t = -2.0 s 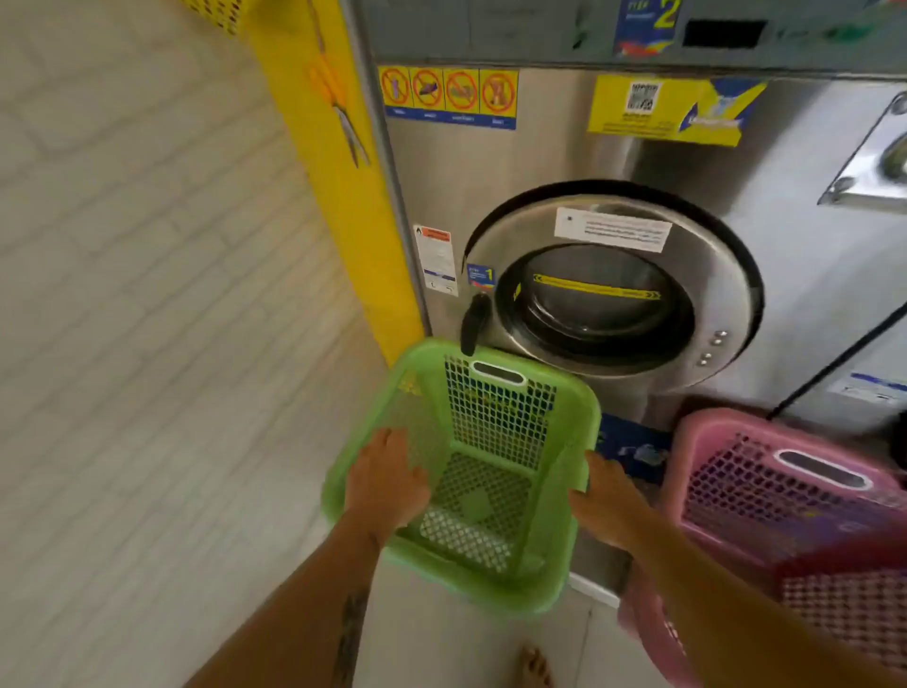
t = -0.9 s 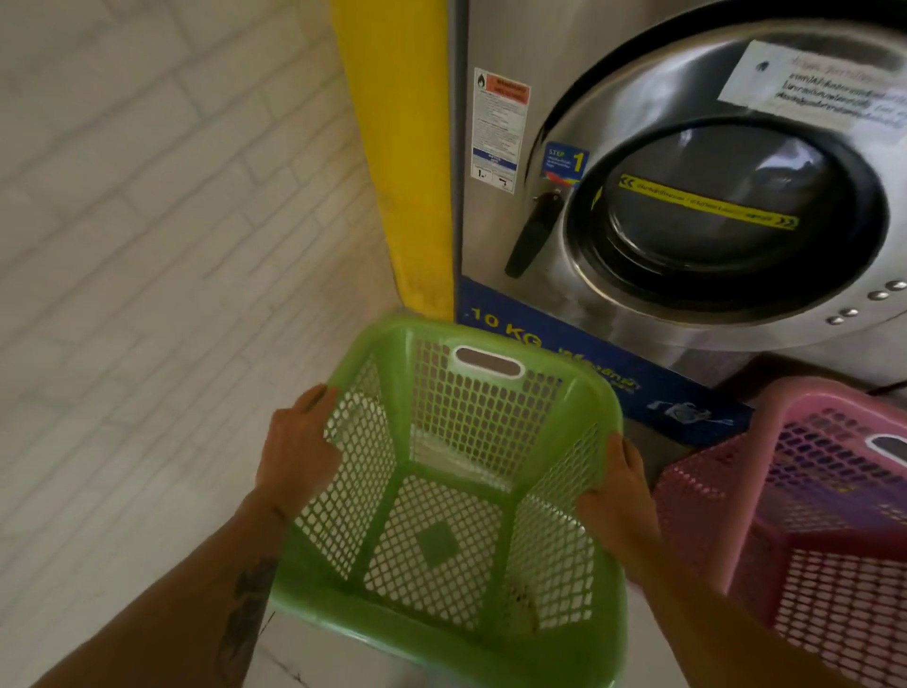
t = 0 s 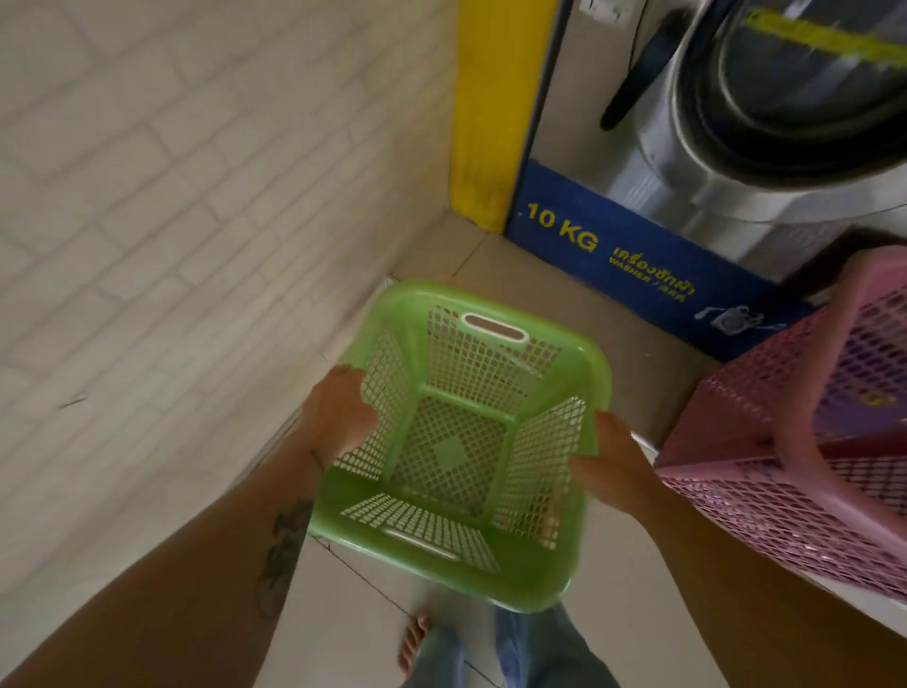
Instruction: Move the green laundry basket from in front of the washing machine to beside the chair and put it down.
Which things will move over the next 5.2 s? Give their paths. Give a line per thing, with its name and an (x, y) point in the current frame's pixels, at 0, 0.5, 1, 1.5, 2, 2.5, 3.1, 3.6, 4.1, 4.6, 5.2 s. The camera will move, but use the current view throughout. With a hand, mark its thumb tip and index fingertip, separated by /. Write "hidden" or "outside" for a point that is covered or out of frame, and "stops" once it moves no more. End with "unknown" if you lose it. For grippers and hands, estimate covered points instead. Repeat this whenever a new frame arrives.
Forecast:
pink laundry basket: (808, 433) (808, 433) (808, 433) (804, 456) (825, 495) (789, 623) (734, 605) (722, 601) stops
left hand: (360, 413)/(362, 370) (627, 373)/(651, 342) outside (879, 386)/(860, 328) (893, 424)/(894, 380) (817, 637)/(824, 562) (703, 626)/(717, 583) outside outside outside outside
right hand: (574, 464)/(583, 424) outside outside outside outside outside outside outside unknown

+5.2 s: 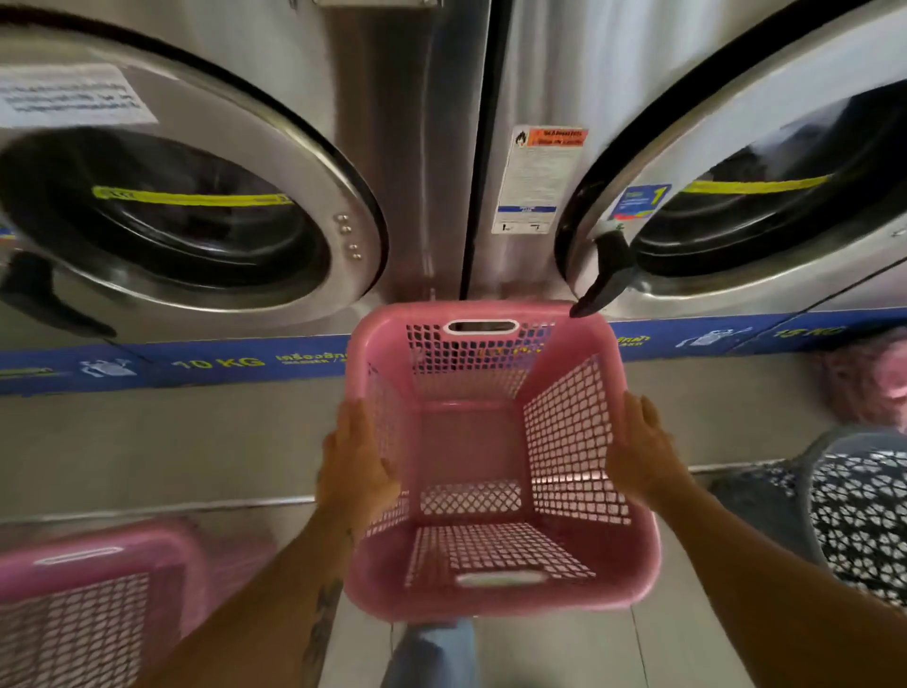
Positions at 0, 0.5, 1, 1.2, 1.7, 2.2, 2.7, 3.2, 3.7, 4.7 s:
pink laundry basket: (493, 461) (493, 505) (514, 630) (488, 617) (435, 644) outside outside outside hidden hidden
left hand: (383, 469)/(360, 402) (362, 551)/(346, 471) (385, 682)/(385, 631) (369, 680)/(360, 620) outside/(318, 648) outside unknown
right hand: (622, 454)/(616, 409) (645, 527)/(623, 458) (634, 629)/(615, 560) (599, 629)/(591, 575) (538, 664)/(533, 616) outside outside unknown

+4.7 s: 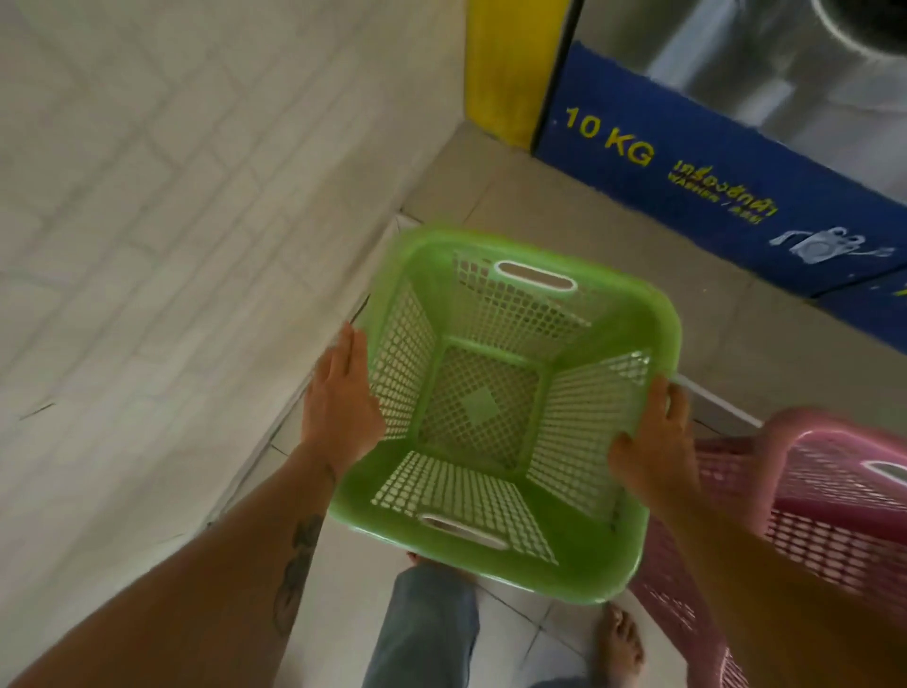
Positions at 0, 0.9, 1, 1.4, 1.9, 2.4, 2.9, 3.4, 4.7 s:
green laundry basket: (499, 411) outside outside hidden hidden hidden hidden hidden outside
left hand: (364, 408)/(355, 332) outside unknown
right hand: (622, 446)/(659, 381) outside outside unknown

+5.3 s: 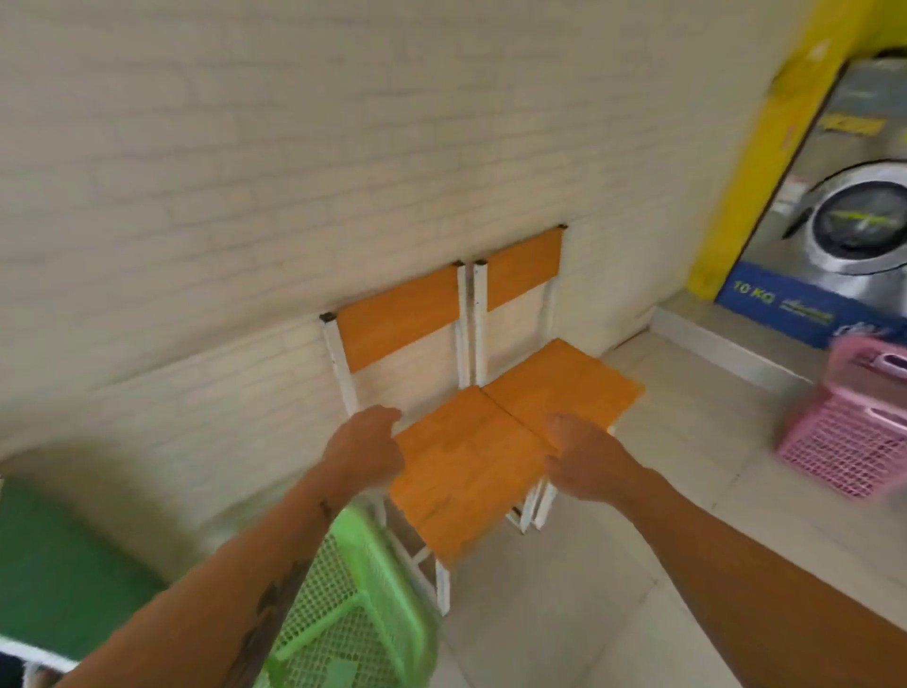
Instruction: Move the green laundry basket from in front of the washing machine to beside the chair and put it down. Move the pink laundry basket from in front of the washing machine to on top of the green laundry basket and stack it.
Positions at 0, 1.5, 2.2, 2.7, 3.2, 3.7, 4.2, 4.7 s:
pink laundry basket: (855, 418) (855, 418) (855, 418) (872, 426) (882, 415) (901, 355) (851, 347) (801, 443)
left hand: (391, 443)/(399, 406) outside outside (872, 355)/(862, 335) (871, 342)/(866, 329) (904, 302)/(891, 288) outside/(888, 306) outside
right hand: (545, 453)/(543, 428) outside outside outside outside outside outside (869, 349)/(817, 314)

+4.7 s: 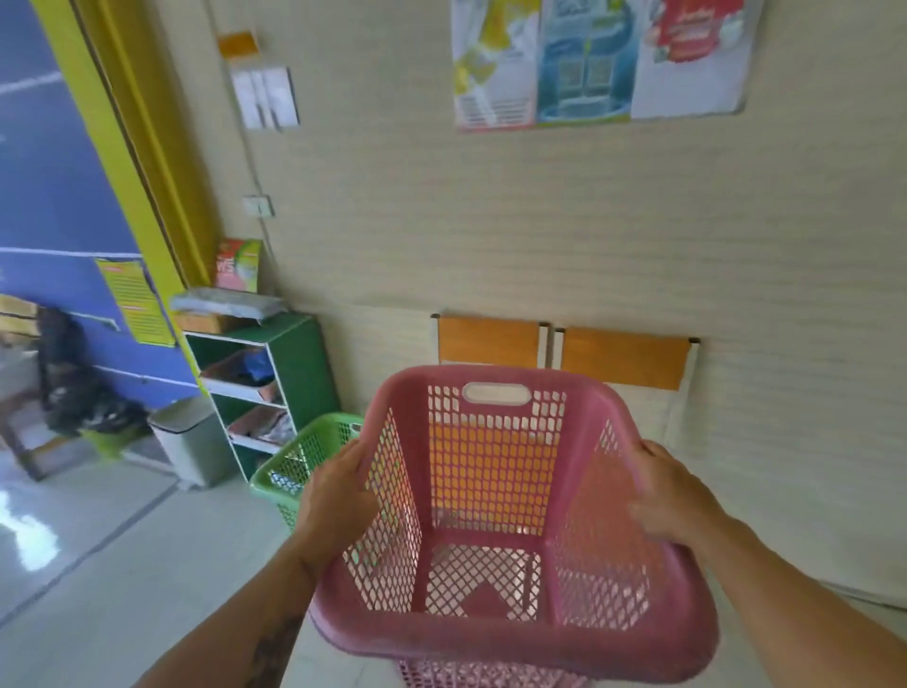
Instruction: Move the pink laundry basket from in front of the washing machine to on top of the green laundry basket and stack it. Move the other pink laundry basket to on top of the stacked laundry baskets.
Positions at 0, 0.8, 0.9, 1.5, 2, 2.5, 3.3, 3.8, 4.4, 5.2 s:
pink laundry basket: (507, 528) (333, 364) (326, 361) (319, 410) (324, 459) (314, 464) stops
left hand: (354, 485)/(368, 450) (248, 343)/(255, 331) (250, 342)/(259, 330) (268, 387)/(287, 366) (273, 447)/(293, 428) (312, 394)/(325, 395) (552, 390)/(575, 384) outside unknown
right hand: (620, 498)/(611, 441) (397, 350)/(399, 313) (387, 353)/(392, 316) (368, 409)/(382, 385) (359, 469)/(379, 441) (367, 421)/(389, 417) (612, 471)/(667, 471) outside unknown

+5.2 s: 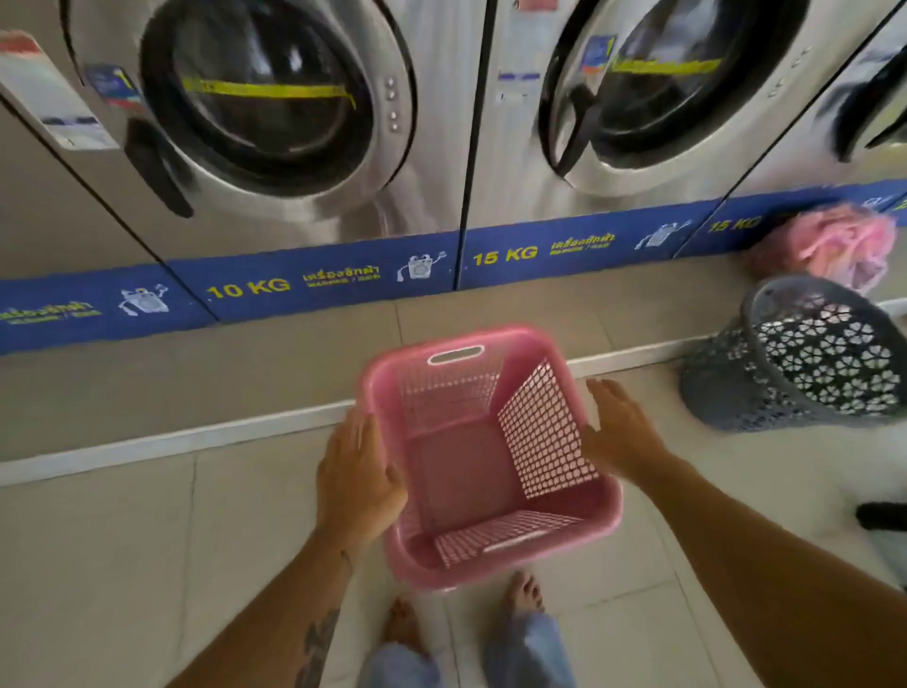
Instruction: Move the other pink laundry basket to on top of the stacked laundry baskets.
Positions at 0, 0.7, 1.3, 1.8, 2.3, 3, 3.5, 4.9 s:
pink laundry basket: (485, 457) (473, 466) (340, 593) hidden hidden hidden hidden hidden
left hand: (399, 462)/(376, 414) (373, 459)/(361, 407) outside unknown
right hand: (580, 431)/(574, 390) (570, 439)/(556, 386) (536, 517)/(478, 430) unknown

